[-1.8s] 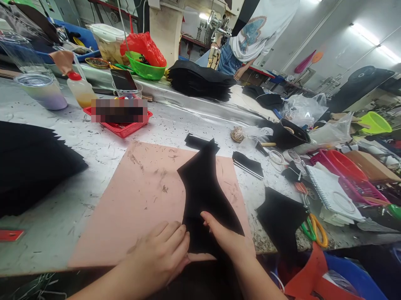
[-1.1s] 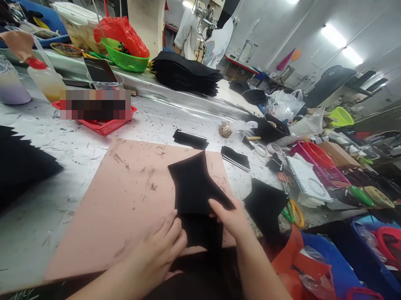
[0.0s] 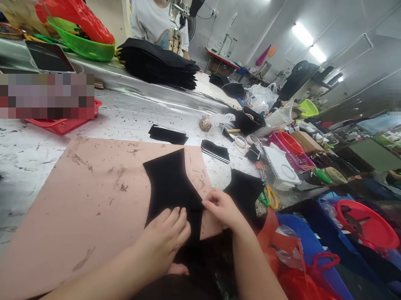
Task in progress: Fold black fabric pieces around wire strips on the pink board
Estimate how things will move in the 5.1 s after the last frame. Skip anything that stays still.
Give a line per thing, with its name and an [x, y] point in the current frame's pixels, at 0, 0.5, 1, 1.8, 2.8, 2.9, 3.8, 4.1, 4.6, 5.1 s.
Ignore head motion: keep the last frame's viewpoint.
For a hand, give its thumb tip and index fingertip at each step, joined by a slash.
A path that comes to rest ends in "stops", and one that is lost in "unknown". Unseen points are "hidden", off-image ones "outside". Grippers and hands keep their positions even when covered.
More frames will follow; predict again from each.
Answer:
large black fabric panel: [170, 183] [170, 183] [170, 189] [166, 188] [166, 188] [166, 188] [166, 188] [161, 196] [201, 197] [233, 257]
black fabric strip with wire edge: [192, 233] [192, 233] [192, 233] [192, 233] [192, 233] [192, 233] [192, 233] [164, 241] [175, 236] hidden
small curved black fabric piece: [216, 150] [216, 150] [216, 150] [203, 148] [156, 247] [156, 249] [124, 212] [85, 204] [105, 203] [190, 189]
left hand: [188, 273]/[187, 224] [192, 269]/[194, 223] [166, 234]/[165, 220] [153, 212]/[155, 209] [158, 222]/[152, 227] [157, 226]/[152, 231] [89, 218]/[84, 229] [35, 227]/[22, 237] [89, 203]/[92, 200] [166, 203]/[172, 198]
right hand: [203, 201]/[208, 208] [203, 202]/[207, 207] [203, 216]/[192, 218] [204, 152]/[202, 151] [167, 231]/[155, 238] [166, 229]/[157, 239] [216, 229]/[208, 224] [172, 203]/[165, 208] [207, 187]/[201, 191] [225, 235]/[236, 226]

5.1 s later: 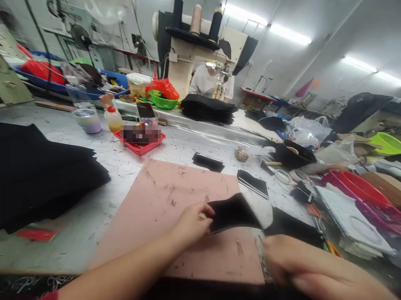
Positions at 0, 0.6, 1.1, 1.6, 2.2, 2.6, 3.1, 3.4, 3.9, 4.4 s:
large black fabric panel: [289, 288] [246, 277] [242, 277] [241, 275] [238, 267] [238, 260] [237, 255] [239, 257] stops
small curved black fabric piece: [233, 213] [215, 218] [214, 219] [214, 218] [216, 216] [217, 215] [218, 214] [218, 213] [220, 204] [220, 205]
left hand: [210, 220]/[215, 217] [196, 265]/[212, 267] [196, 272]/[217, 261] [203, 277]/[214, 256] [215, 252]/[223, 238] [217, 258]/[226, 233] [217, 255]/[224, 232] [216, 258]/[224, 233] [232, 228]/[240, 222] [233, 229]/[236, 227]
right hand: [280, 261]/[290, 261] [218, 241]/[220, 243] [217, 241]/[220, 243] [217, 238]/[222, 242] [231, 229]/[232, 230] [245, 223]/[249, 223] [250, 219]/[254, 223] [250, 218]/[253, 222] [250, 220]/[251, 223] [248, 217]/[250, 220]

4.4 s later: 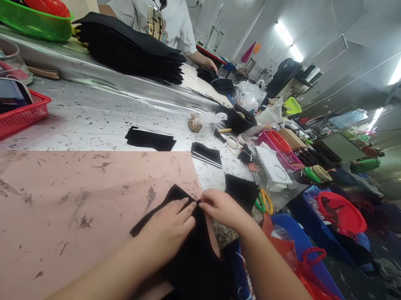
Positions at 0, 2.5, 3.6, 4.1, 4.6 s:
long black fabric strip with wire edge: [150, 139] [150, 139] [140, 132] [145, 230] [154, 286]
right hand: [202, 204]/[204, 208] [213, 191]/[205, 188] [147, 136]/[149, 130] [145, 265]/[151, 250] [147, 258]/[131, 260]

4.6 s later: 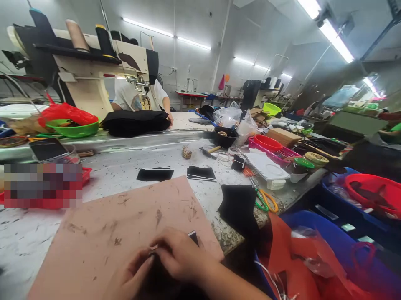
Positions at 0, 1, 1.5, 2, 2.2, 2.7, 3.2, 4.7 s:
long black fabric strip with wire edge: [166, 267] [155, 294] [174, 272] [176, 261] [176, 260] [180, 262] [114, 224] [90, 223]
large black fabric panel: [239, 208] [239, 208] [239, 208] [239, 208] [235, 202] [222, 211] [218, 229] [214, 234]
small curved black fabric piece: [201, 172] [201, 172] [201, 172] [201, 172] [201, 172] [201, 172] [201, 172] [176, 230]
right hand: [160, 250]/[150, 250] [155, 263]/[152, 270] [227, 222]/[229, 232] [236, 222]/[233, 219] [240, 217]/[236, 219] [223, 227]/[219, 228] [205, 197]/[203, 200] [161, 252]/[153, 263]

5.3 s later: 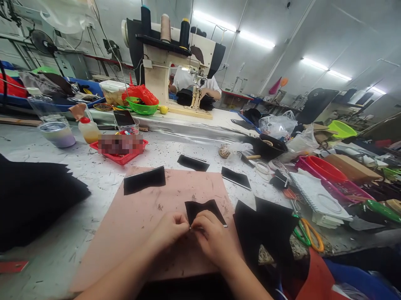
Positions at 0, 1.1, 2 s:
large black fabric panel: [253, 232] [248, 224] [217, 291]
small curved black fabric piece: [204, 211] [203, 220] [198, 228]
left hand: [186, 227]/[184, 230] [179, 240]/[180, 249] [176, 286]/[194, 280]
right hand: [199, 228]/[192, 233] [249, 210]/[246, 200] [202, 252]/[203, 255]

